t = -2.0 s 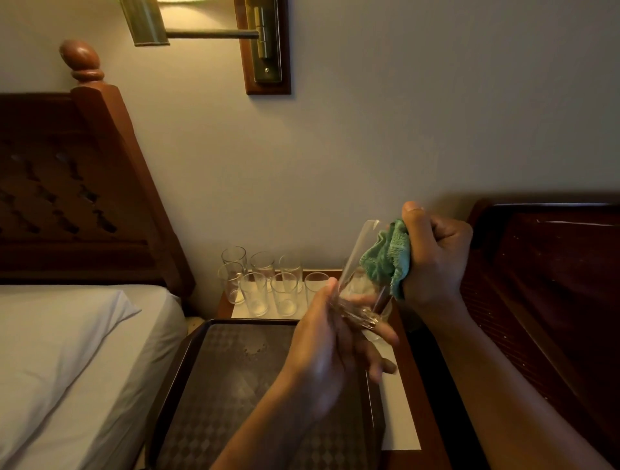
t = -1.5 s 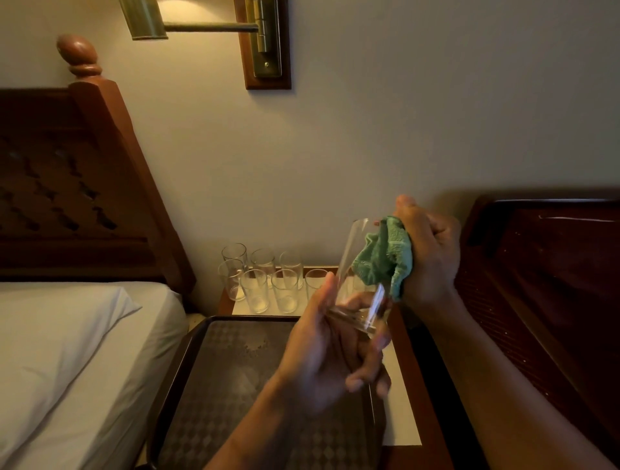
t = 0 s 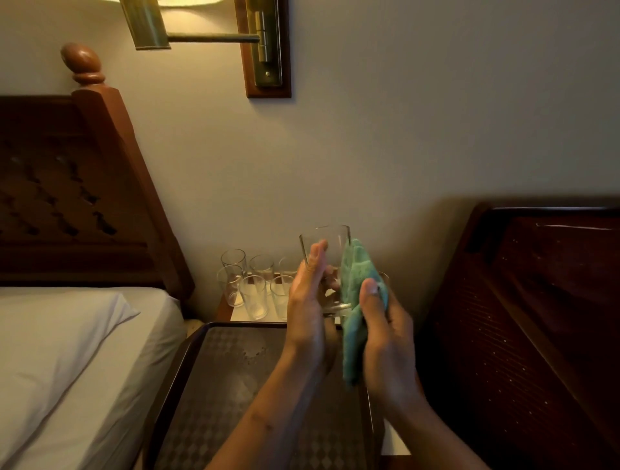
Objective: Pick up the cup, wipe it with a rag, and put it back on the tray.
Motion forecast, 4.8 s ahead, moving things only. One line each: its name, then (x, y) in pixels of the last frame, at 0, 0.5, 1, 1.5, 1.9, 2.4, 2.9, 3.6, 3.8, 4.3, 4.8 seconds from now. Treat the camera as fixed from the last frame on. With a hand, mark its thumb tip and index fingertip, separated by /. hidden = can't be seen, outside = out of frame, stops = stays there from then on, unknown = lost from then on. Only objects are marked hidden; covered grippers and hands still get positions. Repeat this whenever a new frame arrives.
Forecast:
green cleaning rag: (358, 296) (352, 306) (349, 310) (360, 320) (358, 309) (361, 288) (331, 327) (333, 348) stops
clear drinking glass: (327, 269) (333, 279) (323, 265) (326, 269) (322, 268) (321, 280) (314, 241) (325, 269) (327, 274) stops
left hand: (325, 248)/(337, 254) (343, 255)/(342, 257) (338, 255)/(315, 233) (351, 278)/(309, 235) (336, 268)/(298, 245) (330, 283)/(303, 262) (324, 252)/(305, 219) (331, 275)/(329, 251) (332, 278)/(331, 258) (308, 257)/(307, 243) (301, 272)/(297, 253)
right hand: (368, 286)/(344, 277) (349, 299)/(358, 254) (358, 298)/(340, 286) (380, 289)/(339, 283) (377, 284)/(351, 279) (376, 261)/(339, 260) (335, 343)/(338, 313) (307, 365)/(326, 335) (308, 364)/(325, 335) (310, 363)/(324, 336) (316, 366)/(326, 338)

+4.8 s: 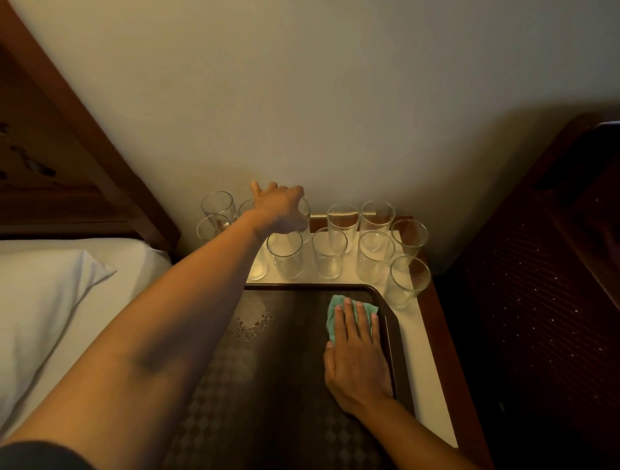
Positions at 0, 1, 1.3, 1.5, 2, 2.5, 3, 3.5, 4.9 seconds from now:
green cleaning rag: (349, 315) (430, 308) (401, 359) (446, 304) (445, 305) (436, 299) (448, 300) (450, 277) (383, 331)
clear drinking glass: (295, 219) hidden hidden hidden hidden hidden hidden hidden (388, 463)
left hand: (307, 221)/(301, 194) (354, 308)/(394, 283) (341, 288)/(361, 250) (377, 321)/(395, 264) (372, 313)/(381, 255) (389, 318)/(395, 261) (433, 314)/(392, 244) (370, 313)/(380, 250) (334, 231)/(357, 278)
right hand: (330, 340)/(341, 303) (444, 318)/(461, 216) (390, 387)/(435, 268) (476, 307)/(494, 198) (474, 318)/(483, 200) (472, 303)/(429, 220) (499, 291)/(432, 229) (471, 253)/(455, 227) (420, 346)/(397, 328)

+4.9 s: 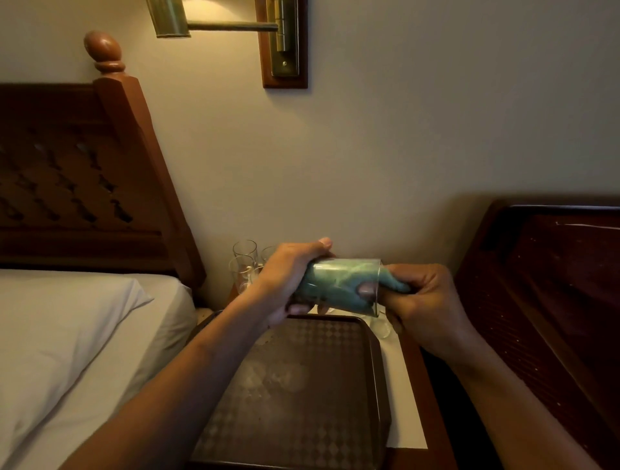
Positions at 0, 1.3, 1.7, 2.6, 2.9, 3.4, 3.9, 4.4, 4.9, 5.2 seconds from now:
green cleaning rag: (349, 283) (363, 269) (373, 250) (373, 290) (387, 272) (382, 276) (389, 265) (389, 270) (397, 264) (382, 255)
clear drinking glass: (339, 285) (338, 280) (328, 270) (351, 297) (367, 278) (361, 284) (374, 275) (375, 279) (375, 276) (368, 282)
left hand: (328, 243)/(340, 271) (318, 265)/(327, 256) (299, 258)/(310, 258) (337, 275)/(374, 283) (372, 303)/(360, 272) (340, 288)/(386, 307) (354, 287)/(371, 286) (379, 302)/(372, 282) (346, 285)/(394, 306) (368, 276)/(378, 265)
right hand: (365, 289)/(355, 282) (382, 257)/(369, 255) (376, 274)/(383, 252) (388, 238)/(381, 277) (402, 221)/(399, 264) (392, 223)/(396, 266) (405, 211)/(402, 256) (400, 218)/(396, 258) (400, 208)/(401, 252) (374, 215)/(380, 231)

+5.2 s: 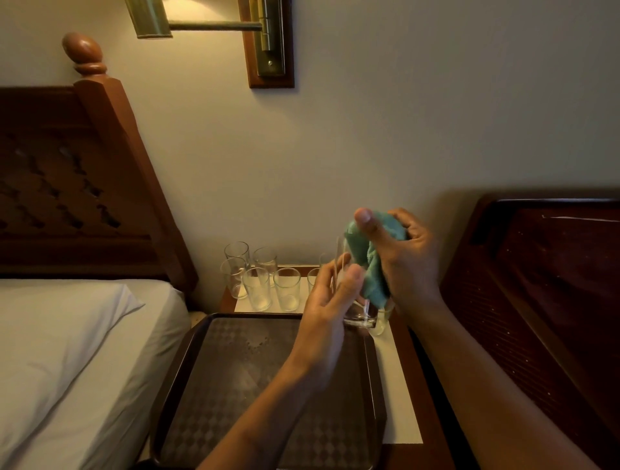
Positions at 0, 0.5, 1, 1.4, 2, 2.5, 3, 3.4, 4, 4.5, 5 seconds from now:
green cleaning rag: (371, 254) (363, 294) (360, 309) (361, 308) (381, 284) (383, 275) (376, 279) (384, 272) (371, 279) stops
clear drinking glass: (358, 281) (345, 277) (339, 279) (344, 274) (354, 282) (356, 280) (351, 279) (356, 281) (346, 270) (344, 271) (348, 278)
left hand: (357, 274)/(368, 263) (338, 264)/(350, 255) (336, 261)/(350, 270) (320, 257)/(334, 246) (338, 263)/(357, 258) (355, 263)/(359, 247) (349, 267)/(352, 249) (347, 260)/(361, 253) (345, 248)/(345, 242) (352, 253)/(349, 239) (371, 257)/(355, 245)
right hand: (362, 214)/(368, 230) (366, 271)/(373, 245) (362, 290)/(358, 257) (363, 282)/(361, 256) (388, 264)/(382, 237) (399, 252)/(383, 232) (394, 264)/(383, 236) (399, 250)/(384, 228) (385, 262)/(378, 230) (384, 268)/(372, 235) (387, 264)/(370, 238)

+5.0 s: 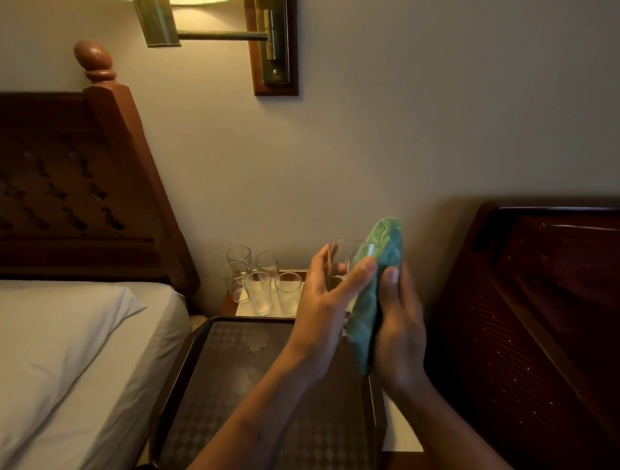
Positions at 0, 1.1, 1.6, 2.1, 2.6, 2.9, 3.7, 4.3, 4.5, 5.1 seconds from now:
green cleaning rag: (373, 286) (388, 322) (365, 283) (355, 303) (323, 335) (328, 338) (328, 337) (328, 338) (333, 340) (355, 295)
clear drinking glass: (350, 283) (353, 274) (329, 280) (316, 270) (301, 236) (303, 257) (304, 271) stops
clear drinking glass: (289, 293) (289, 293) (289, 293) (289, 293) (289, 293) (289, 293) (289, 293) (289, 290) (283, 271) (329, 303)
left hand: (373, 263)/(357, 251) (365, 284)/(329, 235) (325, 271)/(337, 268) (332, 283)/(304, 242) (310, 246)/(300, 215) (310, 266)/(306, 241) (308, 263)/(303, 243) (300, 294)/(290, 266) (297, 280)/(279, 245) (336, 289)/(339, 285)
right hand: (389, 270)/(372, 244) (361, 295)/(386, 270) (381, 263)/(370, 234) (359, 276)/(347, 275) (321, 348)/(328, 322) (316, 350)/(327, 328) (316, 351)/(326, 327) (323, 352)/(329, 327) (338, 337)/(339, 318) (358, 279)/(357, 251)

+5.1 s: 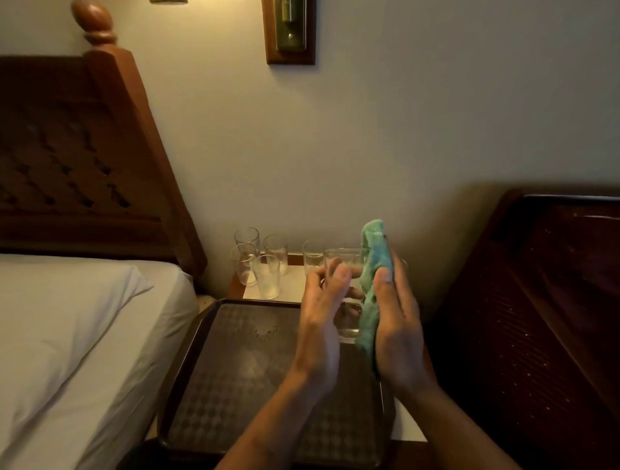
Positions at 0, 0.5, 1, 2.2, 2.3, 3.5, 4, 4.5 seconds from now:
green cleaning rag: (373, 286) (388, 271) (387, 270) (398, 256) (394, 260) (380, 267) (383, 263) (387, 256)
clear drinking glass: (346, 294) (359, 288) (359, 274) (369, 269) (369, 268) (362, 254) (364, 248) (369, 244)
left hand: (354, 278)/(355, 274) (353, 265)/(364, 260) (367, 253)/(352, 237) (352, 257)/(368, 246) (362, 252)/(367, 239) (350, 238)/(357, 230) (358, 240)/(354, 229) (363, 239)/(355, 226)
right hand: (378, 268)/(377, 238) (402, 250)/(385, 231) (404, 252)/(383, 231) (415, 239)/(407, 205) (413, 245)/(408, 210) (389, 265)/(384, 229) (398, 249)/(389, 221) (401, 250)/(399, 211)

